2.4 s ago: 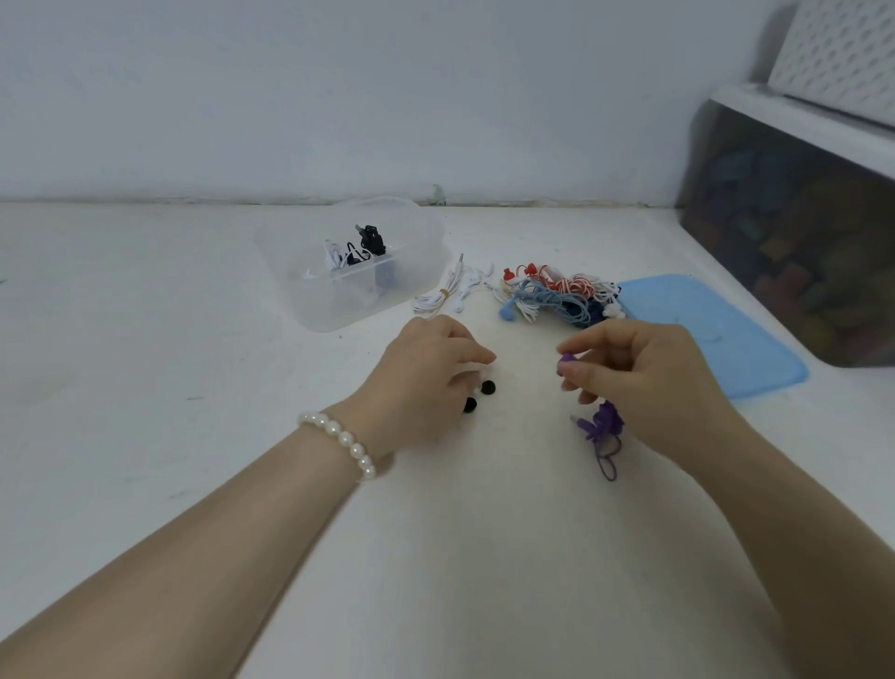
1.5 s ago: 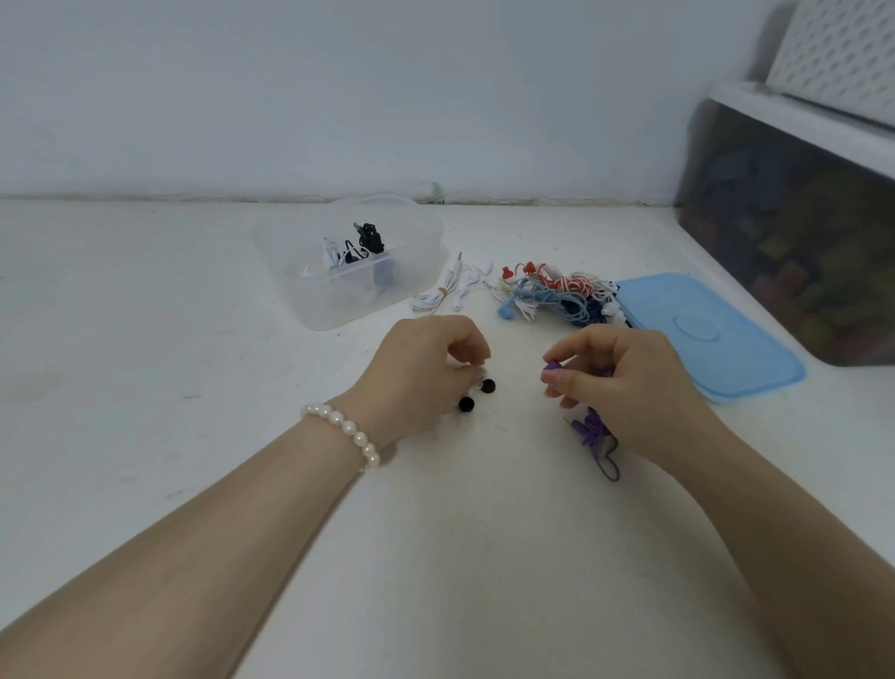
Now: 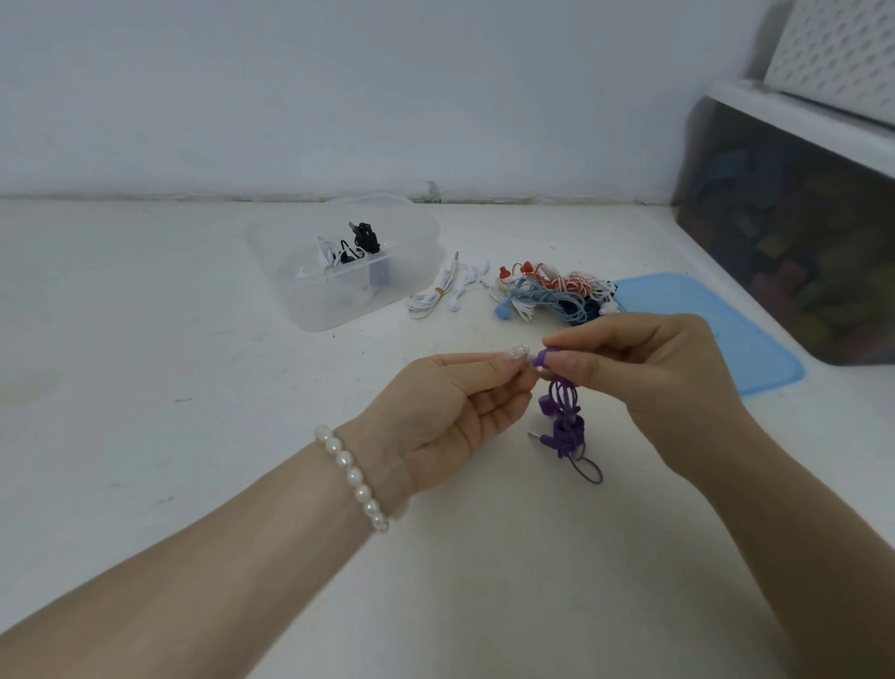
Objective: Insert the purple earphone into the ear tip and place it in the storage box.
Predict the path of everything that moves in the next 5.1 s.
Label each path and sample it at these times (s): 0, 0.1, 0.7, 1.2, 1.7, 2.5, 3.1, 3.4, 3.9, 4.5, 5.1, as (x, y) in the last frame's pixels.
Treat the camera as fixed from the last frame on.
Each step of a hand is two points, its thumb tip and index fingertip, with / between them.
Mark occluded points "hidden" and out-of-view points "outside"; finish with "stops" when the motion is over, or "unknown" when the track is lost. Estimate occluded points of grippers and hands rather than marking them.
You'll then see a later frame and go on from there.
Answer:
purple earphones: (564, 424) (563, 425) (563, 425) (564, 427) (565, 426) (562, 418) (559, 413) (559, 407) (565, 370) (519, 319) (300, 213)
translucent ear tip: (527, 360) (528, 359) (530, 362) (532, 362) (537, 358) (537, 347) (546, 337) (546, 332) (573, 307) (522, 356) hidden
left hand: (528, 367)/(543, 365) (528, 367)/(543, 366) (525, 364)/(544, 368) (527, 364)/(546, 365) (527, 364)/(553, 363) (526, 355)/(557, 354) (531, 352)/(564, 336) (523, 347)/(553, 331) (603, 411)/(552, 329) (512, 339)/(531, 333) (304, 217)/(289, 209)
right hand: (551, 361)/(542, 342) (540, 362)/(538, 346) (539, 358)/(542, 348) (536, 358)/(540, 350) (539, 351)/(544, 347) (536, 343)/(543, 336) (552, 336)/(553, 325) (554, 330)/(554, 321) (594, 317)/(579, 305) (577, 325)/(571, 327) (563, 328)/(551, 343)

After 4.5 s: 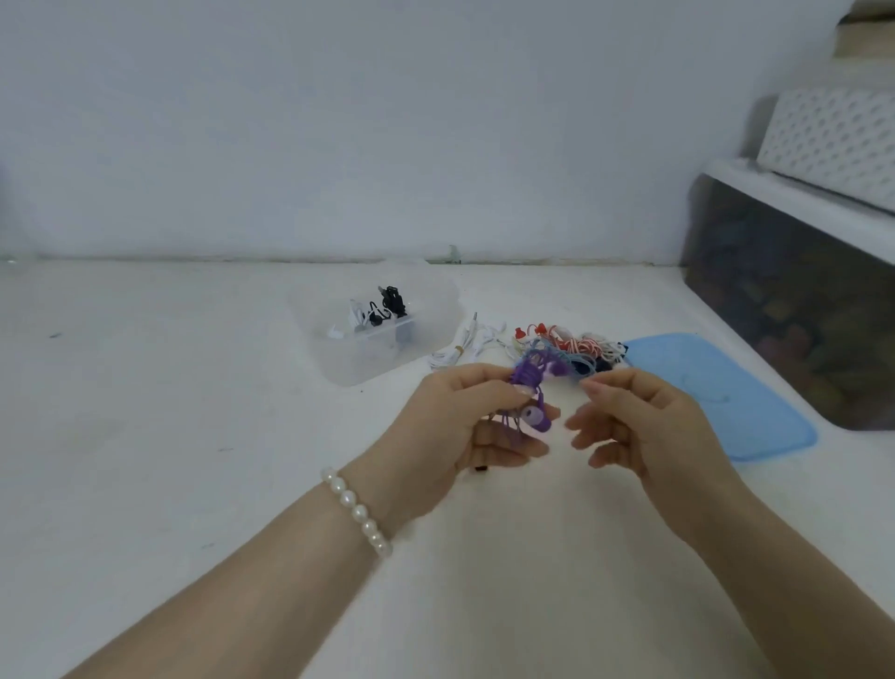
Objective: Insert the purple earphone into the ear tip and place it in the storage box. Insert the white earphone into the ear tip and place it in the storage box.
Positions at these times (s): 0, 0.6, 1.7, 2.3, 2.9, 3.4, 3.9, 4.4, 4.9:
purple earphones: (530, 382) (334, 280) (339, 317) stops
white earphones with tan tie: (459, 347) (459, 347) (459, 347) (445, 357) (566, 250) (599, 383) (637, 532) (626, 543) (622, 553)
left hand: (524, 400)/(541, 395) (337, 282)/(324, 275) (457, 408)/(469, 406) (429, 379)/(447, 378) (444, 313)/(441, 300) (570, 422)/(593, 426) (582, 471)/(599, 479) (537, 399)/(596, 460) (585, 483)/(610, 492)
right hand: (585, 385)/(579, 388) (572, 389)/(561, 403) (566, 389)/(564, 392) (459, 345)/(446, 341) (568, 253)/(579, 247) (626, 407)/(627, 378) (615, 534)/(602, 480) (567, 549)/(554, 479) (596, 489)/(599, 459)

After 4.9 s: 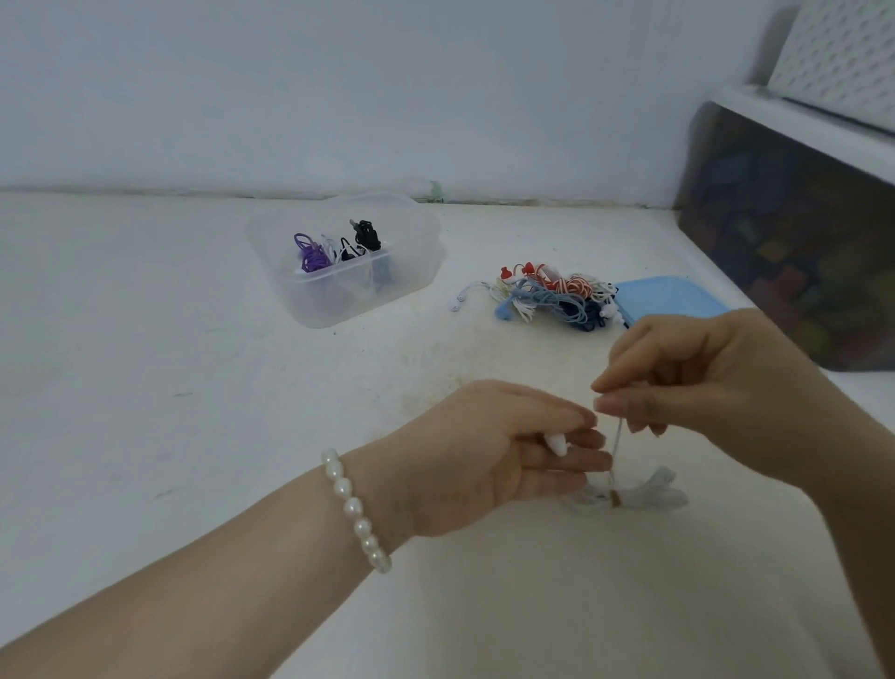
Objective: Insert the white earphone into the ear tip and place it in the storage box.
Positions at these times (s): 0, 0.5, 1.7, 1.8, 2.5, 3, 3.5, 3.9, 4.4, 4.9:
white earphones with tan tie: (618, 493) (611, 468) (571, 436) (572, 435) (578, 439) (580, 439) (574, 440) stops
translucent ear tip: hidden hidden (437, 390) (439, 353) (548, 379) (545, 384) (544, 380) (545, 377) (546, 375) (551, 366)
left hand: (576, 424)/(601, 434) (521, 400)/(543, 385) (438, 393)/(429, 393) (439, 357)/(429, 361) (539, 391)/(557, 380) (542, 388)/(551, 384) (540, 381)/(550, 377) (539, 380)/(549, 375) (536, 379)/(545, 375) (531, 370)/(543, 355)
right hand: (591, 428)/(594, 398) (671, 326)/(650, 336) (574, 366)/(568, 355) (573, 368)/(570, 360) (570, 371)/(564, 351) (556, 385)/(551, 370) (557, 382)/(559, 372) (558, 377)/(561, 370) (552, 372)/(556, 367) (553, 368)/(568, 354)

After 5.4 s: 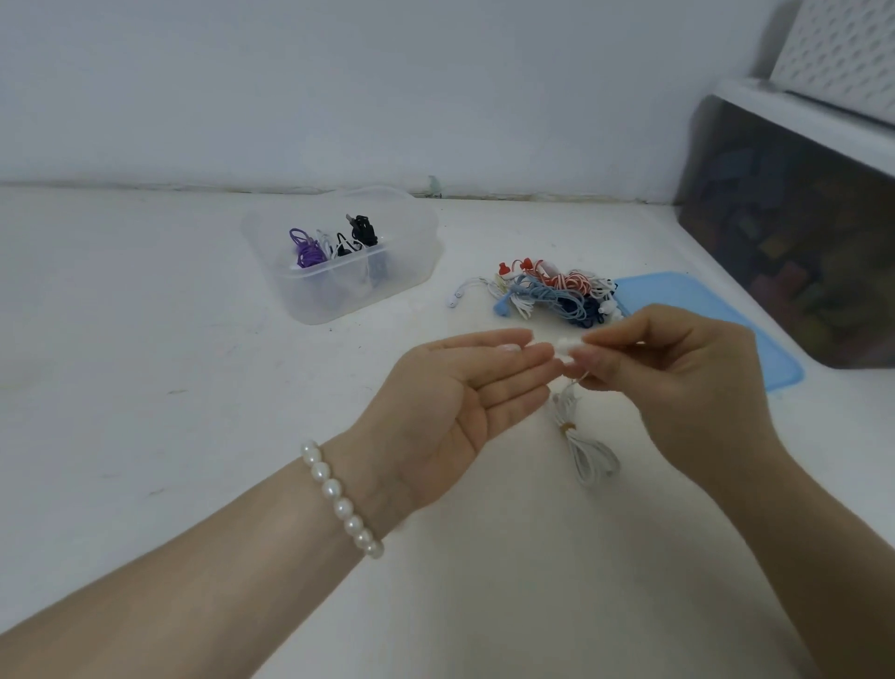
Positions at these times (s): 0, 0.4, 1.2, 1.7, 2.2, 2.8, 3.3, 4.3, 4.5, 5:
white earphones with tan tie: (573, 434) (581, 420) (573, 409) (585, 399) (594, 422) (567, 426) (616, 403) (597, 424) (584, 430) (572, 419)
translucent ear tip: (562, 349) (637, 293) (623, 312) (614, 310) hidden hidden (559, 427) (554, 424) (550, 425) (556, 413)
translucent ear tip: hidden hidden hidden hidden hidden hidden (437, 392) (446, 348) (468, 308) (534, 358)
left hand: (518, 360)/(543, 343) (519, 396)/(549, 352) (545, 395)/(547, 388) (524, 388)/(562, 373) (560, 376)/(552, 402) (510, 350)/(534, 360) (430, 403)/(441, 383) (446, 361)/(441, 346) (457, 325)/(466, 304) (523, 375)/(531, 359)
right hand: (566, 349)/(578, 344) (675, 311)/(644, 303) (626, 315)/(609, 301) (632, 322)/(617, 318) (582, 382)/(572, 388) (550, 363)/(551, 347) (629, 309)/(601, 317) (572, 333)/(564, 339) (555, 351)/(550, 332) (560, 358)/(542, 335)

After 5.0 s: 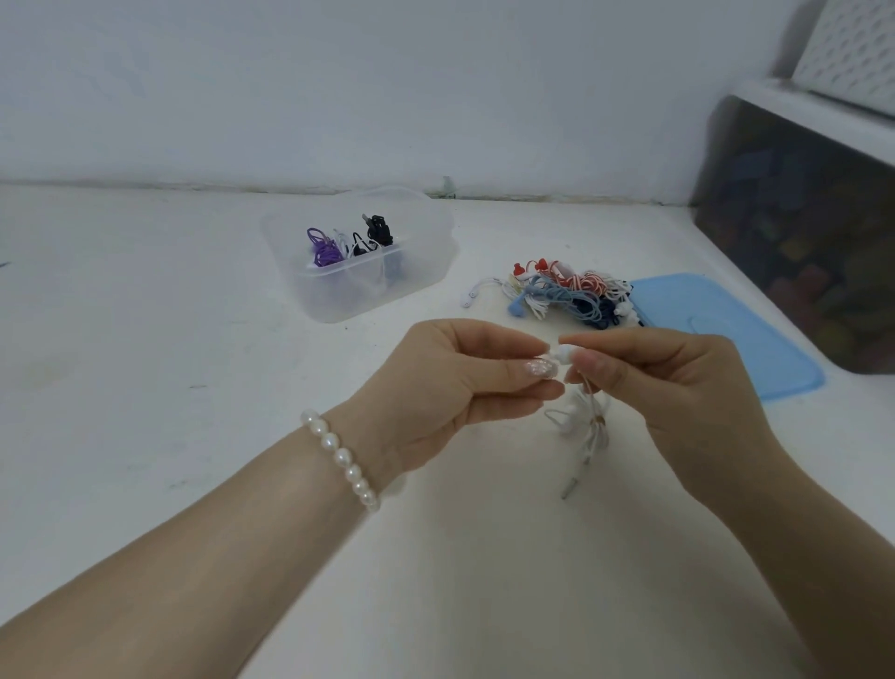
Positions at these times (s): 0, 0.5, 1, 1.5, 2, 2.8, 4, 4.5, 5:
white earphones with tan tie: (590, 420) (592, 425) (599, 433) (598, 434) (591, 427) (574, 431) (526, 296) (372, 137) (400, 231)
left hand: (540, 375)/(549, 359) (537, 361)/(553, 356) (535, 367)/(543, 361) (539, 371)/(551, 362) (541, 371)/(551, 360) (556, 359)/(561, 386) (533, 304)/(528, 323) (408, 155)/(394, 156) (400, 214)/(407, 216)
right hand: (579, 358)/(560, 335) (575, 362)/(560, 346) (569, 363)/(559, 352) (562, 360)/(563, 355) (558, 353)/(554, 356) (594, 355)/(559, 350) (627, 326)/(582, 316) (586, 347)/(573, 353) (579, 353)/(568, 366)

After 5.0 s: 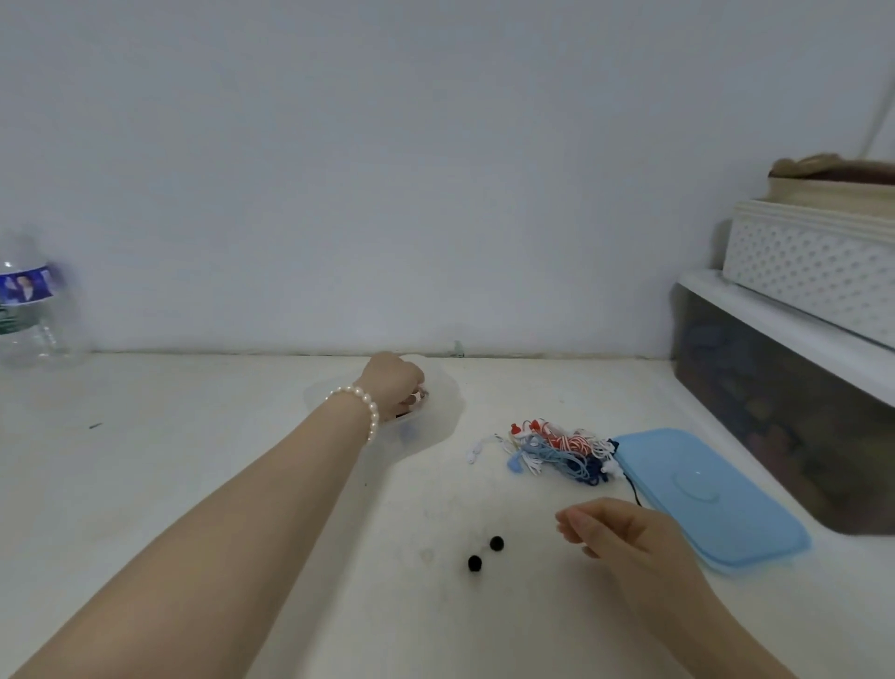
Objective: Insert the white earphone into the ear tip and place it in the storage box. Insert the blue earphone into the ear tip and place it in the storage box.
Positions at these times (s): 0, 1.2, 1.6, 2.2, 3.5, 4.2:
light blue earphones: (551, 455) (558, 406) (523, 456) (567, 558) (586, 595) (579, 633)
left hand: (416, 385)/(422, 385) (469, 476)/(483, 472) (483, 446)/(502, 447) (542, 533)/(564, 538) (453, 499)/(460, 497) (444, 509)/(480, 505)
right hand: (566, 517)/(555, 532) (561, 404)/(562, 405) (529, 460)/(526, 460) (567, 522)/(553, 488) (599, 515)/(581, 498) (566, 529)/(554, 516)

